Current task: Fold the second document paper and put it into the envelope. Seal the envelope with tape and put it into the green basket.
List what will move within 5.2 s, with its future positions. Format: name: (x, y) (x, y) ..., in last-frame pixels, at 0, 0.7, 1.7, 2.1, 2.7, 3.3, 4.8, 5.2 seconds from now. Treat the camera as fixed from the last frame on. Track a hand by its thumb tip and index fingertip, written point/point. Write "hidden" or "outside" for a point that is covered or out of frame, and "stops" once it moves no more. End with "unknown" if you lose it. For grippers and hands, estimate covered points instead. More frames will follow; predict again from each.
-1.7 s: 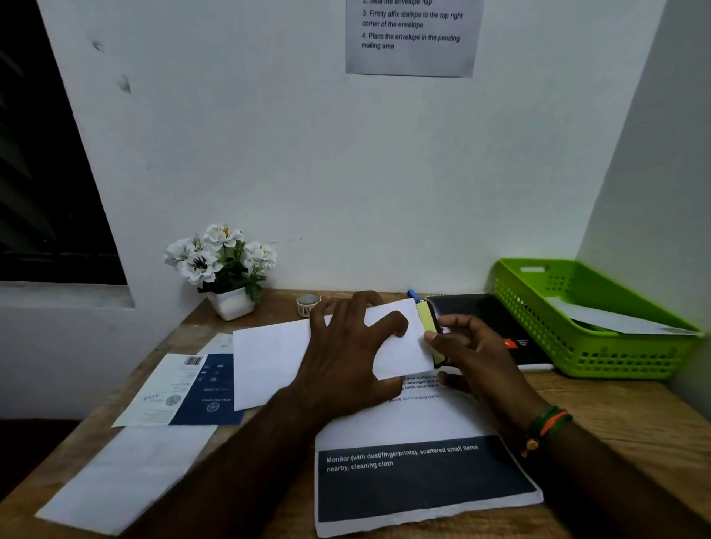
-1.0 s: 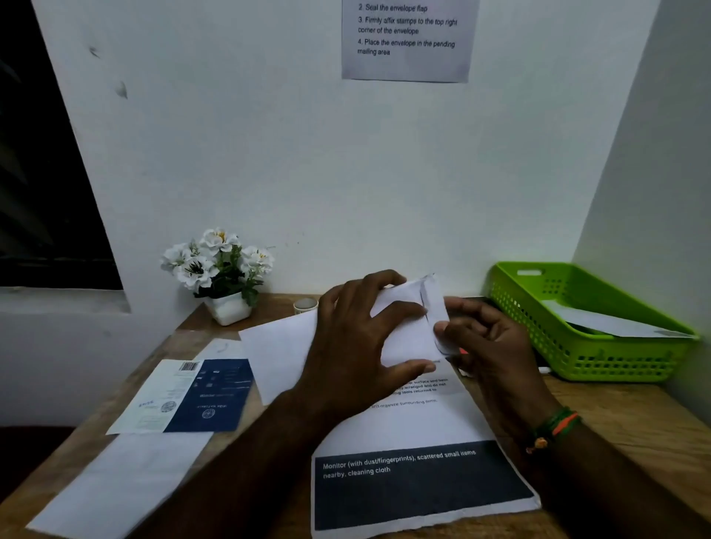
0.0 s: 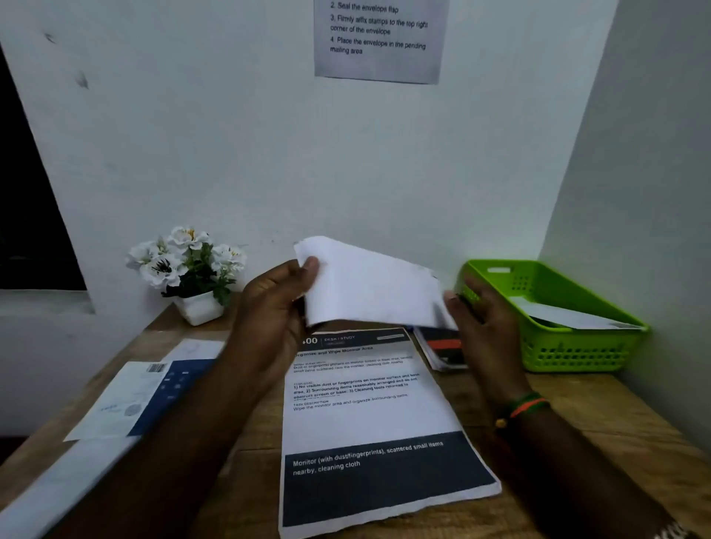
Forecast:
white envelope: (372, 287) (331, 383) stops
small white tape roll: (277, 306) (277, 306) (284, 303) (293, 305) (382, 328) (385, 333) (386, 346) (387, 343)
small green stamp sticker: hidden hidden hidden hidden (387, 321) (390, 323) (397, 327) (401, 322)
left hand: (317, 265)/(329, 263) (255, 381)/(244, 359) (295, 321)/(284, 293) (295, 315)/(292, 297) (383, 356)/(380, 307) (386, 352)/(385, 315) (390, 369)/(386, 332) (387, 365)/(387, 328)
right hand: (448, 291)/(455, 275) (411, 354)/(412, 345) (434, 340)/(435, 341) (420, 338)/(422, 340) (386, 345)/(392, 313) (396, 335)/(397, 323) (406, 324)/(406, 330) (409, 317)/(408, 324)

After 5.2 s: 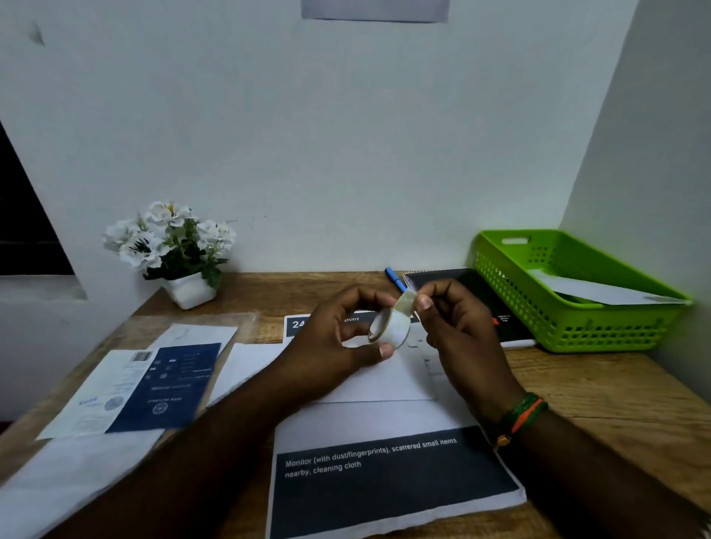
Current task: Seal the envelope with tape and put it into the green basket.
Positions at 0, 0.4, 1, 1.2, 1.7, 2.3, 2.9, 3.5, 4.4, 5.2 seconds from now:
small white tape roll: (390, 327) (391, 325) (287, 276) (277, 277) (284, 285) (278, 289) stops
small green stamp sticker: (407, 301) (412, 299) (436, 293) (421, 307) (419, 312) (403, 320) (398, 316) (396, 314) (397, 319) (394, 332)
left hand: (392, 349)/(391, 308) (391, 349)/(393, 303) (292, 290)/(293, 265) (276, 287)/(286, 270) (284, 292)/(290, 278) (391, 301)/(398, 312) (396, 321)/(394, 309) (391, 312)/(391, 293) (382, 311)/(394, 296) (399, 322)/(406, 315)
right hand: (416, 296)/(415, 304) (422, 293)/(414, 296) (446, 289)/(443, 292) (430, 303)/(427, 306) (429, 300)/(424, 313) (413, 322)/(419, 291) (413, 311)/(417, 296) (416, 313)/(410, 306) (412, 316)/(408, 308) (400, 322)/(425, 309)

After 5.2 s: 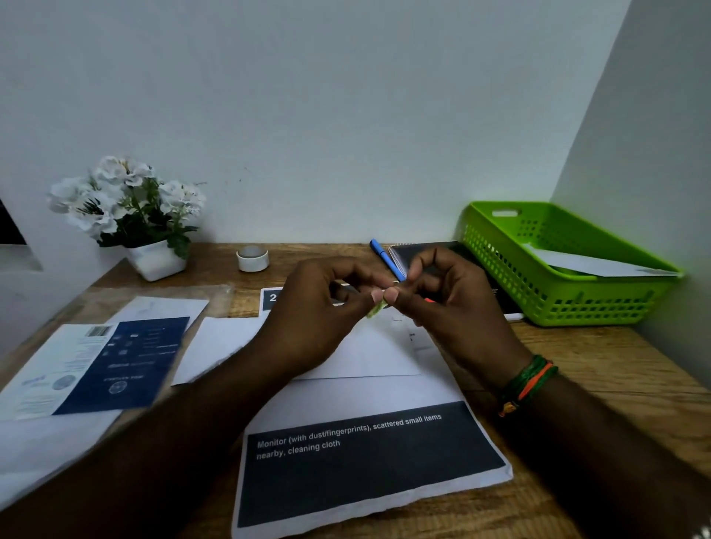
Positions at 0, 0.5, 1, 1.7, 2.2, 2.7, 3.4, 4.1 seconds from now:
small green stamp sticker: (378, 304) (374, 288) (400, 293) (386, 315) (385, 311) (388, 315) stops
left hand: (383, 293)/(391, 286) (365, 289)/(359, 282) (373, 302)/(378, 292) (382, 310)/(388, 283) (370, 305)/(385, 300) (385, 304)/(386, 298) stops
right hand: (385, 293)/(411, 279) (390, 286)/(396, 276) (409, 293)/(405, 292) (395, 308)/(393, 307) (393, 308)/(395, 307) (391, 307)/(396, 306) (402, 311)/(398, 308) (402, 309)/(399, 310)

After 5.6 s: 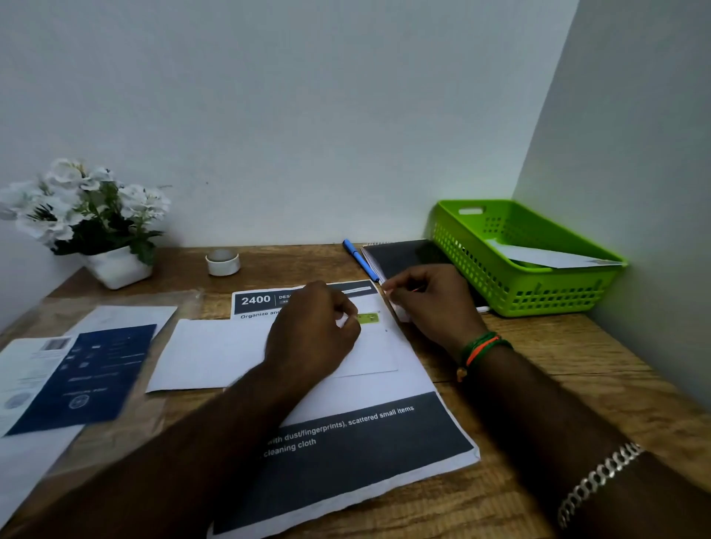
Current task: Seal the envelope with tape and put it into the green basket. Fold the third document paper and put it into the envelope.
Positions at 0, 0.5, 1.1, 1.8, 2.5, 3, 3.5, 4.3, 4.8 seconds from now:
white envelope: (276, 349) (276, 349) (276, 349) (276, 349) (282, 343) (379, 281) (627, 226) (544, 251) (544, 251)
small green stamp sticker: (368, 318) (368, 318) (368, 318) (368, 318) (363, 316) (486, 262) outside hidden hidden
printed document sheet with dark bands: (328, 382) (328, 382) (328, 382) (328, 382) (328, 382) (328, 382) (328, 382) (328, 382) (321, 367)
left hand: (358, 313)/(356, 309) (330, 311)/(346, 303) (339, 319)/(367, 297) (339, 326)/(362, 322) (188, 323)/(183, 294) (268, 264)/(256, 251) (527, 278)/(510, 250) (501, 289)/(501, 253) (290, 319)/(254, 265)
right hand: (393, 291)/(382, 289) (411, 314)/(383, 310) (414, 303)/(388, 295) (385, 320)/(380, 319) (366, 340)/(384, 312) (483, 301)/(497, 302) (673, 275)/(687, 275) (602, 243)/(624, 266) (344, 310)/(347, 277)

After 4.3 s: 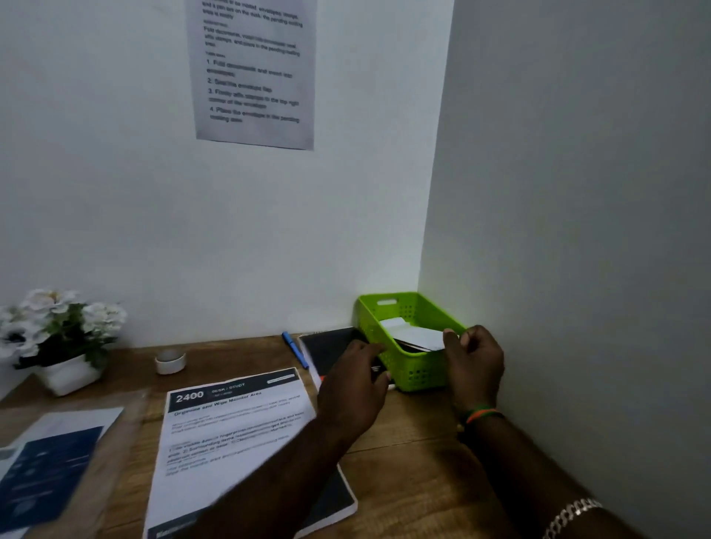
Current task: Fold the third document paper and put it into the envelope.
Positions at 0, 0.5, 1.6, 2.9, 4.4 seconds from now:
left hand: (390, 372)/(389, 343) (225, 412)/(197, 364) (232, 417)/(212, 412) (213, 409)/(195, 407) (201, 379)/(202, 379)
right hand: (450, 334)/(461, 351) (273, 398)/(277, 369) (289, 409)/(276, 401) (295, 392)/(301, 385) (301, 370)/(306, 368)

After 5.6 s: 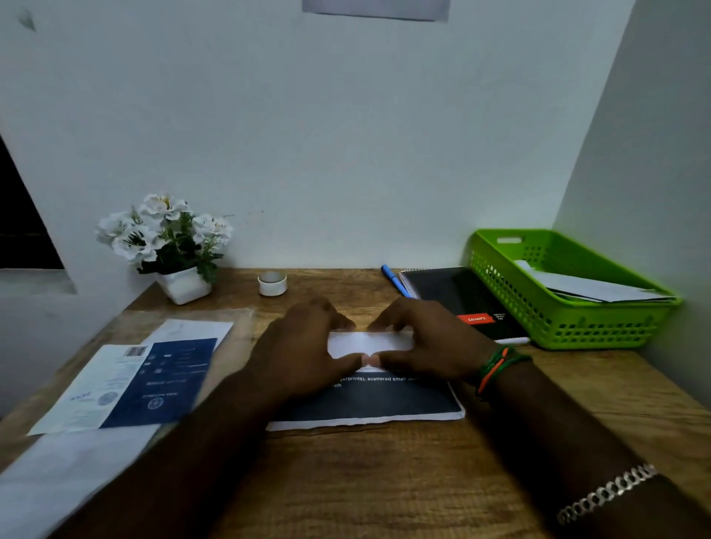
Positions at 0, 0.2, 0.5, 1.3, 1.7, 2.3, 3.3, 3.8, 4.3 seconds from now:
printed document sheet with dark bands: (364, 376) (367, 374) (359, 372) (361, 370) (366, 371) (355, 383) (358, 349) (355, 334) (365, 334)
left hand: (371, 354)/(355, 328) (368, 352)/(360, 326) (334, 342)/(309, 339) (326, 352)/(288, 338) (354, 345)/(338, 319) (362, 321)/(362, 317) (294, 302)/(301, 299) (315, 285)/(320, 268) (350, 345)/(352, 313)
right hand: (373, 359)/(372, 331) (369, 354)/(368, 329) (371, 355)/(366, 327) (396, 355)/(404, 328) (393, 341)/(403, 334) (385, 325)/(380, 320) (417, 312)/(416, 310) (411, 300)/(409, 298) (396, 357)/(388, 341)

